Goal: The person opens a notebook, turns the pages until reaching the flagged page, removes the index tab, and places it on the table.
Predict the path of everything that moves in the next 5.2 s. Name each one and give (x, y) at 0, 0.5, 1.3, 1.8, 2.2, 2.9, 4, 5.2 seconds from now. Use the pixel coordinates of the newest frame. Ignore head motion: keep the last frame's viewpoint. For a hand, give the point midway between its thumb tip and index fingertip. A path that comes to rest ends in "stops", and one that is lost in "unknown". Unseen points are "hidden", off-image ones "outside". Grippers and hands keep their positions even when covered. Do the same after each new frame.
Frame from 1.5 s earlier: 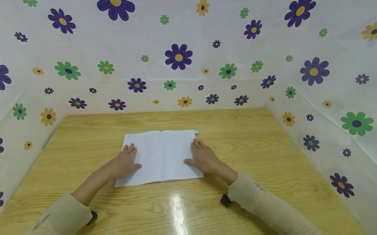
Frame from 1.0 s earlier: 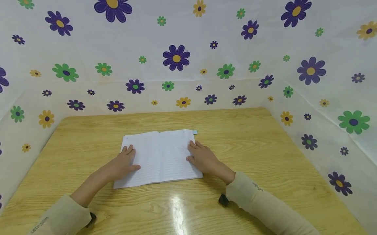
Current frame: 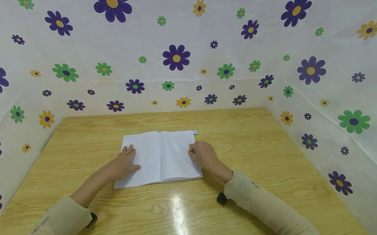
white lined notebook page: (178, 155) (178, 155) (178, 152) (175, 149) (173, 146) (157, 148) (138, 155) (141, 158)
right hand: (190, 153) (191, 151) (190, 139) (185, 137) (179, 135) (163, 141) (151, 147) (180, 140)

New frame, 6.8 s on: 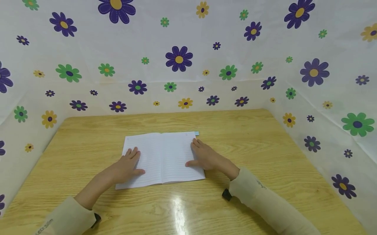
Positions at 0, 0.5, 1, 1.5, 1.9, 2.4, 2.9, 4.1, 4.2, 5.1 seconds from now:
white lined notebook page: (181, 157) (181, 157) (180, 156) (179, 157) (178, 156) (178, 155) (177, 153) (177, 149) (174, 149) (159, 149)
right hand: (189, 151) (191, 155) (188, 157) (189, 163) (190, 160) (189, 159) (189, 151) (184, 141) (181, 142) (164, 142)

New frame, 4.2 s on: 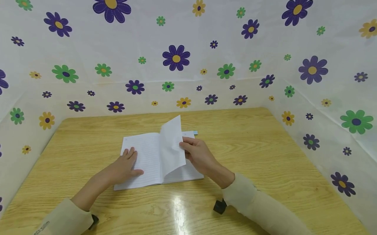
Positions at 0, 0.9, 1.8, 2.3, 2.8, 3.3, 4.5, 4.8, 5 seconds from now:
white lined notebook page: (172, 149) (157, 149) (140, 158) stops
white lined notebook page: (189, 166) (189, 166) (189, 166) (189, 166) (189, 166) (189, 166) (174, 157) stops
left hand: (142, 160) (141, 159) (135, 141) (143, 160) stops
right hand: (179, 142) (162, 142) (152, 147) (156, 148) (184, 145) (189, 151) (187, 155) (188, 157) (189, 158)

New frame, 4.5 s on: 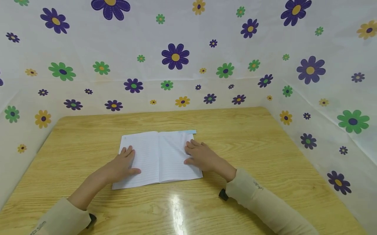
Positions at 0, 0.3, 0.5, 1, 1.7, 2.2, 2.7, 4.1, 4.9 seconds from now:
white lined notebook page: (177, 156) (176, 157) (176, 157) (177, 153) (178, 150) (174, 147) (167, 144) (139, 158) (139, 158)
right hand: (186, 154) (187, 156) (187, 157) (190, 146) (188, 140) (183, 138) (170, 137) (147, 147) (157, 146)

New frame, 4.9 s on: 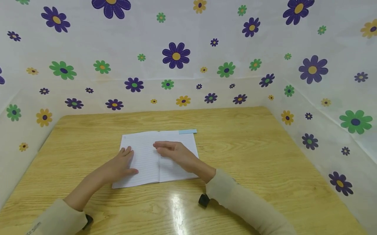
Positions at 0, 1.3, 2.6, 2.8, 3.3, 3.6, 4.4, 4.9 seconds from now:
light blue index tab: (188, 131) (188, 131) (186, 132) (186, 131) (184, 130) (183, 130) (180, 132) (183, 130)
right hand: (158, 146) (194, 145) (192, 131) (192, 131) (189, 130) (188, 130) (185, 131) (188, 130)

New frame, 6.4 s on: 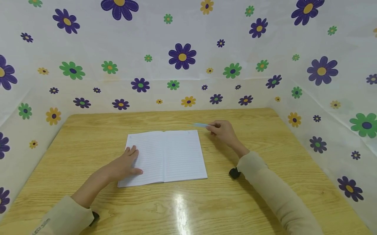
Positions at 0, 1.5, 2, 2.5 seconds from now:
light blue index tab: (201, 125) (223, 142) (222, 144) (221, 147)
right hand: (208, 128) (227, 142) (226, 145) (227, 146)

